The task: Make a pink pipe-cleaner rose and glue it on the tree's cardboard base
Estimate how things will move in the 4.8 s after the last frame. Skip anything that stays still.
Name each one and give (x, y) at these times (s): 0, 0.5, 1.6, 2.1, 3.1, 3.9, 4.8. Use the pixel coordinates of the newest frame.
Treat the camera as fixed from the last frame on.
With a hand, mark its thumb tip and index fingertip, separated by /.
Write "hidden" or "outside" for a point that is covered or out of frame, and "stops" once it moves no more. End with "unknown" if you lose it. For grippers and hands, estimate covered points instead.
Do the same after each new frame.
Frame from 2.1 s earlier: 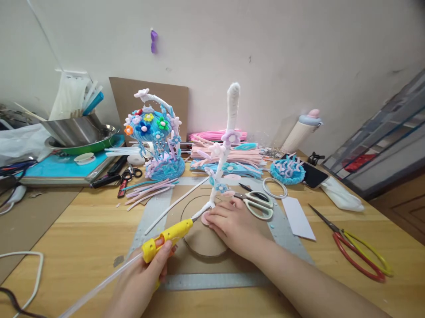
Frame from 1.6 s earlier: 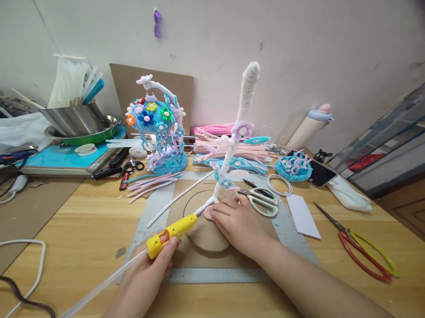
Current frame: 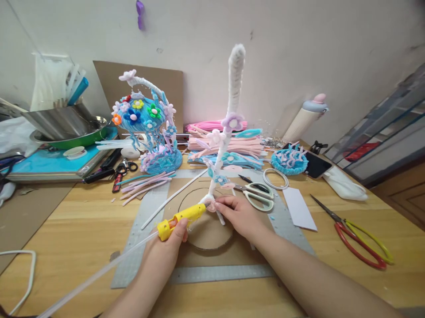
yellow hot glue gun: (179, 222) hidden (177, 225) (180, 229) (162, 231) (157, 232) (158, 233)
pink pipe-cleaner rose: (211, 204) (210, 204) (211, 204) (211, 203) (210, 205) (205, 211) (202, 212)
right hand: (213, 203)/(208, 207) (214, 202)/(209, 206) (215, 201)/(210, 204) (215, 201)/(211, 204) (213, 206)/(209, 207) (216, 214)/(205, 207) (212, 232)/(199, 211)

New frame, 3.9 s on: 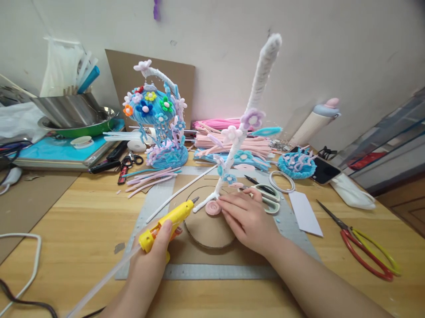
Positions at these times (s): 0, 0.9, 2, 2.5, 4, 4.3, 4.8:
yellow hot glue gun: (165, 226) (166, 227) (176, 200) (170, 203) (264, 235) (277, 235) (265, 229)
left hand: (171, 218)/(178, 229) (172, 219)/(178, 230) (165, 211)/(166, 204) (163, 210)/(159, 213) (234, 271)/(238, 227) (202, 212)/(207, 209) (217, 210)/(219, 213)
right hand: (224, 212)/(213, 204) (218, 229)/(205, 208) (175, 251)/(173, 265) (159, 278)/(161, 290) (257, 239)/(241, 228) (267, 240)/(259, 239) (254, 231)/(251, 239)

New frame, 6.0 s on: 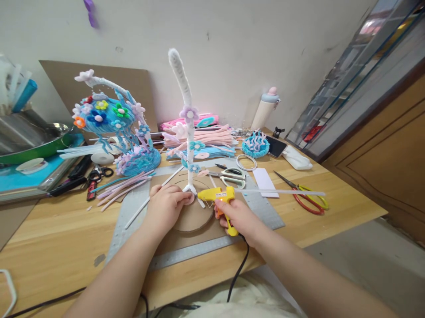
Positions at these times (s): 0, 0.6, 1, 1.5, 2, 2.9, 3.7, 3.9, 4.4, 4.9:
yellow hot glue gun: (221, 199) (221, 204) (218, 208) (217, 210) (224, 207) (233, 202) stops
left hand: (189, 196)/(193, 198) (186, 195)/(193, 199) (186, 195)/(192, 201) (186, 196)/(193, 201) (189, 198)/(192, 201) (187, 197)/(188, 207) (184, 213)/(196, 194) stops
right hand: (213, 198)/(216, 211) (213, 207)/(221, 218) (212, 214)/(212, 217) (211, 217)/(205, 211) (216, 210)/(218, 219) (226, 200)/(223, 210) (232, 199)/(223, 207) (232, 199)/(223, 208) stops

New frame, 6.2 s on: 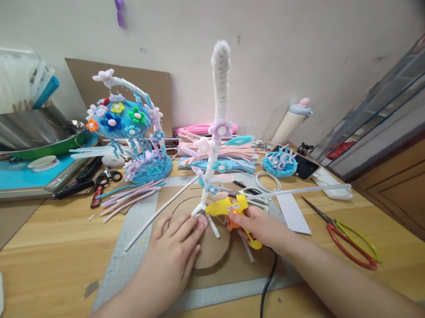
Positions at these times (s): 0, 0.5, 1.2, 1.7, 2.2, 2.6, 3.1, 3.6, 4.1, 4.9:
yellow hot glue gun: (232, 208) (229, 205) (233, 207) (235, 212) (242, 213) (254, 217) stops
left hand: (193, 243)/(210, 223) (194, 246)/(210, 223) (197, 248)/(210, 223) (197, 249)/(210, 222) (201, 248)/(211, 223) (202, 247)/(211, 221) (199, 242)/(214, 219) (188, 234)/(204, 213) (191, 245)/(208, 222) (194, 230)/(209, 218)
right hand: (227, 211)/(229, 226) (225, 206)/(229, 219) (226, 211)/(243, 223) (230, 222)/(227, 221) (236, 220)/(240, 234) (246, 217)/(240, 231) (251, 217)/(244, 230) stops

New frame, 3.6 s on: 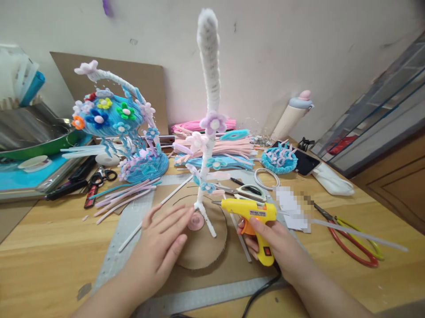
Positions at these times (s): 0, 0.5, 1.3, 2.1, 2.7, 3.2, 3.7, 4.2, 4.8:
left hand: (181, 235)/(198, 213) (185, 245)/(202, 222) (187, 231)/(203, 218) (199, 220)/(195, 236) (199, 226)/(198, 239) (187, 234)/(209, 227) (186, 231)/(208, 229) (185, 234)/(206, 225) (182, 234)/(209, 224)

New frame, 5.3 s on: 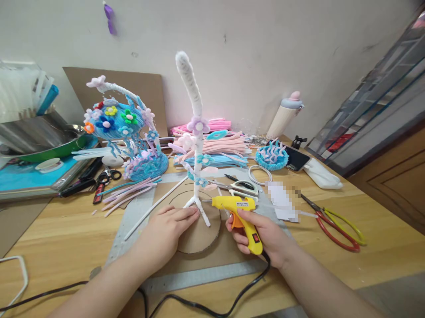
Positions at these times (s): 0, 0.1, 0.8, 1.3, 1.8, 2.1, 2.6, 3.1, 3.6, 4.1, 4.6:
yellow hot glue gun: (240, 210) (241, 210) (247, 210) (243, 208) (225, 231) (215, 254) (215, 272) (266, 242) (254, 222) (249, 213) (263, 253)
white pipe-cleaner tree on round cardboard base: (198, 168) (198, 168) (198, 168) (198, 168) (198, 168) (198, 168) (198, 168) (198, 168) (189, 168) (173, 176) (173, 176)
left hand: (179, 225)/(204, 215) (179, 225)/(203, 215) (181, 224)/(203, 214) (179, 225)/(204, 215) (192, 234)/(199, 228) (196, 255)/(204, 255) (174, 290)/(181, 302) unknown
right hand: (237, 210)/(229, 222) (236, 211)/(230, 222) (241, 207)/(249, 232) (246, 209)/(238, 224) (225, 257)/(219, 255) (211, 292)/(204, 275) (218, 304)/(214, 297) (257, 254)/(255, 252) (241, 233)/(234, 220) (239, 224)/(237, 215) (268, 260)/(250, 260)

